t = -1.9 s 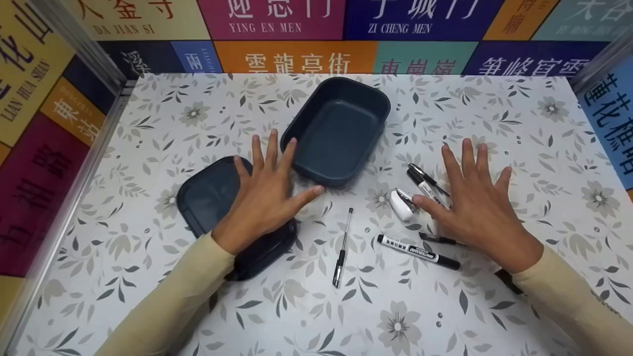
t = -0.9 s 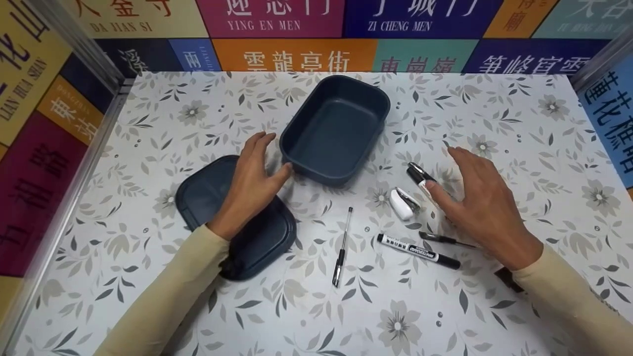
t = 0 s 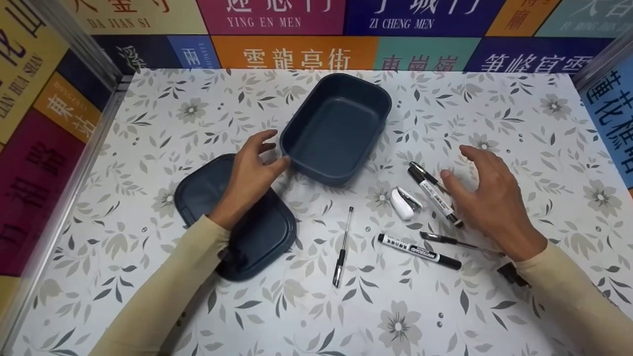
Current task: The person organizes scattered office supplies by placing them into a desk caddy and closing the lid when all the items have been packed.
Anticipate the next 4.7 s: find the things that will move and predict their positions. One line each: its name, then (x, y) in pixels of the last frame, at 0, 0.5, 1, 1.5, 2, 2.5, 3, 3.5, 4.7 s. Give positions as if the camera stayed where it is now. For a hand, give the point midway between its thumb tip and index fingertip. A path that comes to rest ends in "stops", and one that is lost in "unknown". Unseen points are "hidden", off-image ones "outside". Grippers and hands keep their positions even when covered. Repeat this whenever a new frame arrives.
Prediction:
right hand: (457, 157) (461, 153) (455, 162) (448, 171) (445, 176) (445, 181) (445, 184) (445, 186) (448, 175)

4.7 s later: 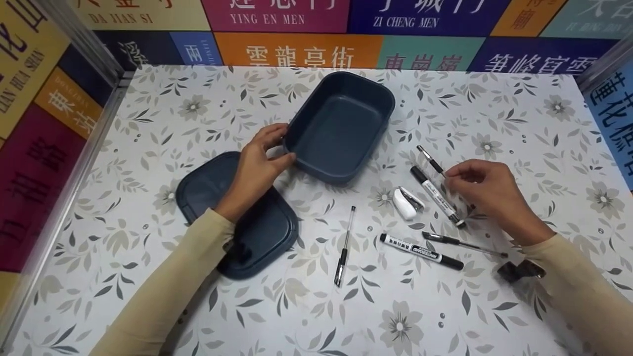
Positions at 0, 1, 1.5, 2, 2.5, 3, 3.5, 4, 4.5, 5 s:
clear gel pen with black cap: (444, 174) (427, 151) (411, 144) (399, 141) (387, 129) (382, 123) (378, 115) (372, 113) (362, 110) (354, 112)
right hand: (451, 175) (434, 152) (417, 143) (404, 140) (393, 127) (387, 120) (384, 113) (378, 111) (369, 108) (360, 109)

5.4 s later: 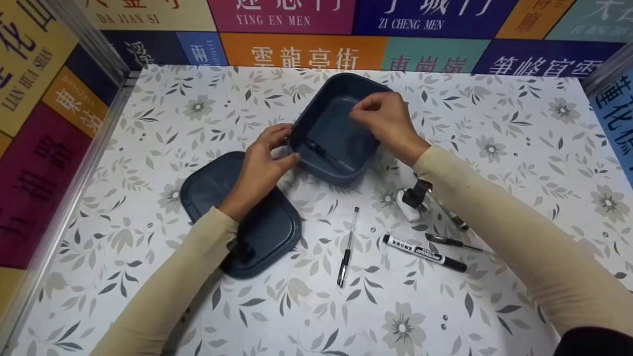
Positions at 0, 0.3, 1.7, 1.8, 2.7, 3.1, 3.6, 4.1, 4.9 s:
right hand: (359, 109) (362, 108) (404, 127) (409, 129) (437, 151) (440, 162) (442, 170) (445, 177) (441, 185)

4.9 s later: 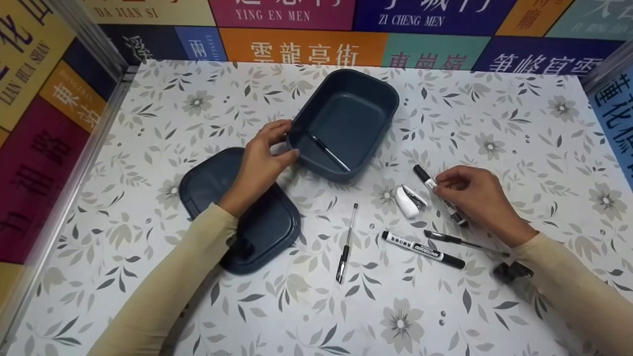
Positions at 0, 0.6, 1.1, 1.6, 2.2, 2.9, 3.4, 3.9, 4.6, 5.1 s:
white marker with black cap: (439, 195) (439, 195) (439, 195) (438, 193) (435, 187) (424, 173) (414, 163) (403, 155) (388, 137) (378, 128)
right hand: (440, 182) (438, 184) (439, 185) (438, 183) (435, 177) (425, 161) (416, 151) (406, 141) (390, 125) (379, 115)

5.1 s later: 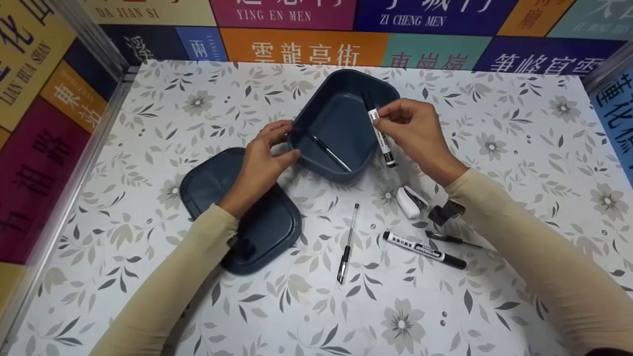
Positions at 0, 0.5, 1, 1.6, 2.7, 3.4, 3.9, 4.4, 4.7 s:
white marker with black cap: (379, 129) (370, 122) (364, 118) (359, 113) (337, 139) stops
right hand: (380, 115) (373, 109) (366, 105) (361, 100) (373, 103) (390, 112) (395, 123) (407, 136) (415, 145)

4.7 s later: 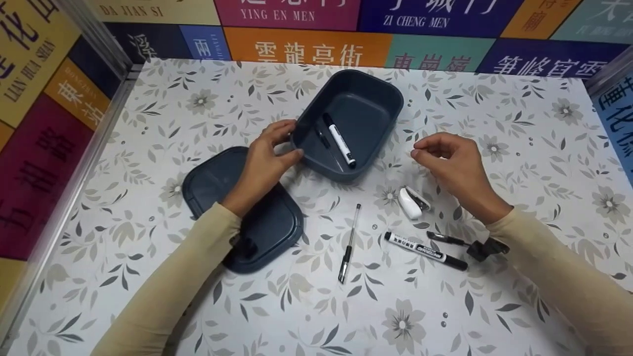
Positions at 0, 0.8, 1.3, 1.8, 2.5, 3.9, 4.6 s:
right hand: (418, 146) (432, 168) (436, 181) (439, 196) (434, 202) (423, 206) (430, 197)

